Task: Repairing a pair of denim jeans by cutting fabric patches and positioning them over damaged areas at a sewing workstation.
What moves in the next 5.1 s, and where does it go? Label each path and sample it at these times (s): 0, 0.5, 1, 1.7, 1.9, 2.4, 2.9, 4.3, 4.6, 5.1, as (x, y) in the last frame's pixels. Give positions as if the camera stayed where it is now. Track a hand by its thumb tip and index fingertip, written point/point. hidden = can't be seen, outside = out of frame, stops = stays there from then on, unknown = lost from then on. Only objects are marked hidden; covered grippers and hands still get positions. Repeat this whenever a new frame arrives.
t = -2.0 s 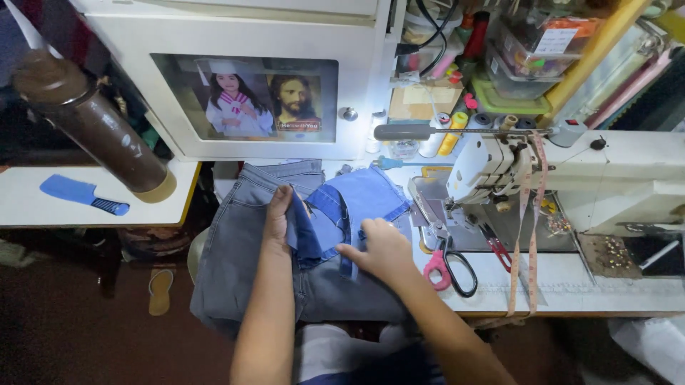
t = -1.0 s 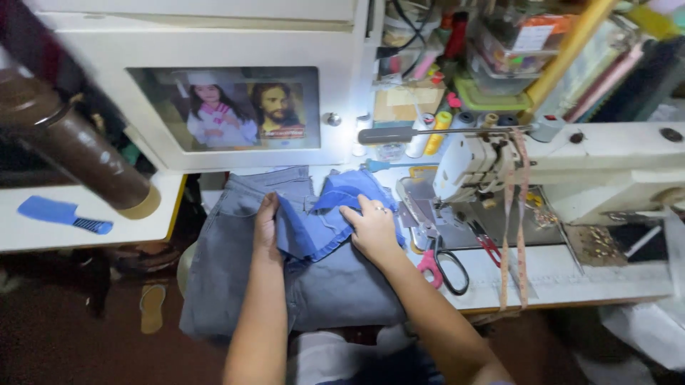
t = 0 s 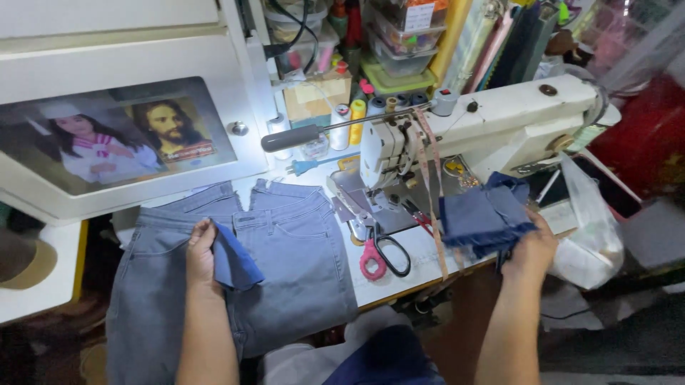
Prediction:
small blue denim patch: (233, 260) (239, 256) (262, 217) (266, 193) (256, 185) (249, 210) (258, 204) (260, 197) (262, 198) (268, 198)
large blue denim scrap with trailing strip: (486, 216) (437, 222) (414, 216) stops
left hand: (214, 221)/(209, 223) (228, 217)/(226, 219) (241, 185)/(238, 185) (232, 195)/(230, 186) (239, 190)/(228, 193) (243, 192)/(245, 185) (232, 192)/(234, 174) (250, 191)/(244, 176) (251, 189)/(238, 176) (254, 194)/(240, 174)
right hand: (517, 231)/(519, 207) (410, 243)/(405, 218) (265, 210)/(262, 204) (284, 185)/(277, 181) (282, 184)/(269, 175) (269, 207)/(263, 203) (289, 191)/(283, 180) (271, 189)/(268, 182) (270, 190)/(272, 190) (274, 190)/(276, 190)

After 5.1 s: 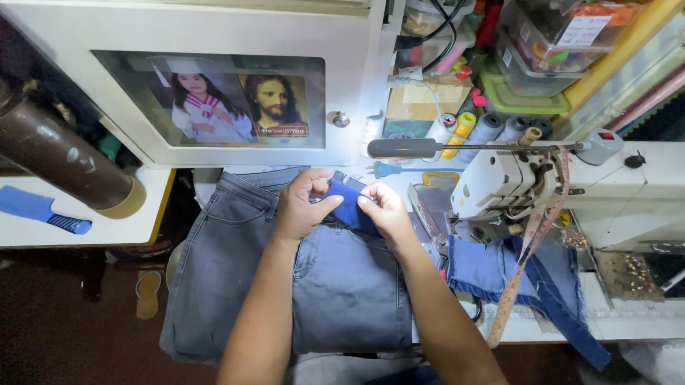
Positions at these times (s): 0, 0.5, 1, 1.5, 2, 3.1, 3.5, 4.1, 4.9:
small blue denim patch: (350, 206) (348, 212) (351, 219) (354, 220) (353, 221) (343, 208) (346, 213) (354, 220) (347, 215)
left hand: (338, 199)/(329, 174) (340, 198)/(329, 169) (343, 204)/(337, 176) (350, 211)/(345, 185) (346, 198)/(347, 189) (331, 186)/(327, 183) (336, 190)/(332, 187) (350, 205)/(348, 192) (346, 195)/(337, 184)
right hand: (358, 198)/(359, 199) (351, 198)/(352, 199) (351, 196)/(351, 198) (359, 192)/(361, 192) (361, 191)/(363, 191) (355, 198)/(355, 201) (354, 196)/(354, 198) (362, 192)/(360, 195) (433, 272)/(437, 256)

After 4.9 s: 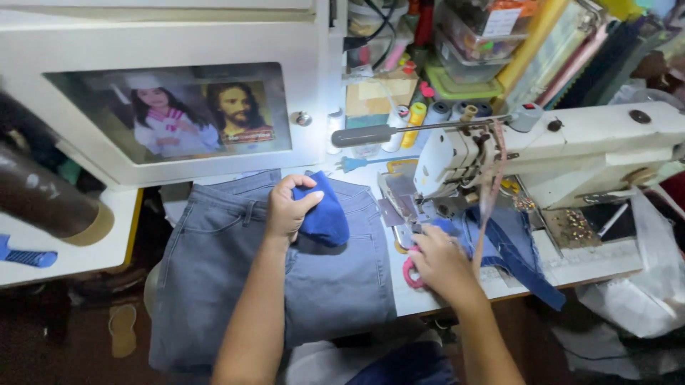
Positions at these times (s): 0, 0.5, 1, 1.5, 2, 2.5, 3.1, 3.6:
scissors with pink and black handles: (412, 236) (417, 239) (419, 243) (421, 256) (436, 275) (426, 277) (394, 283) (392, 281)
left hand: (321, 193)/(311, 184) (324, 197)/(316, 187) (314, 194)/(307, 186) (323, 199)/(314, 182) (326, 200)/(319, 182) (329, 198)/(318, 176) (328, 195)/(321, 190) (336, 198)/(323, 194)
right hand: (411, 253)/(413, 239) (424, 263)/(421, 261) (428, 277)/(431, 276) (432, 304)/(434, 296) (454, 324)/(458, 324) (427, 317)/(441, 315) (417, 319)/(411, 320) (417, 314)/(406, 317)

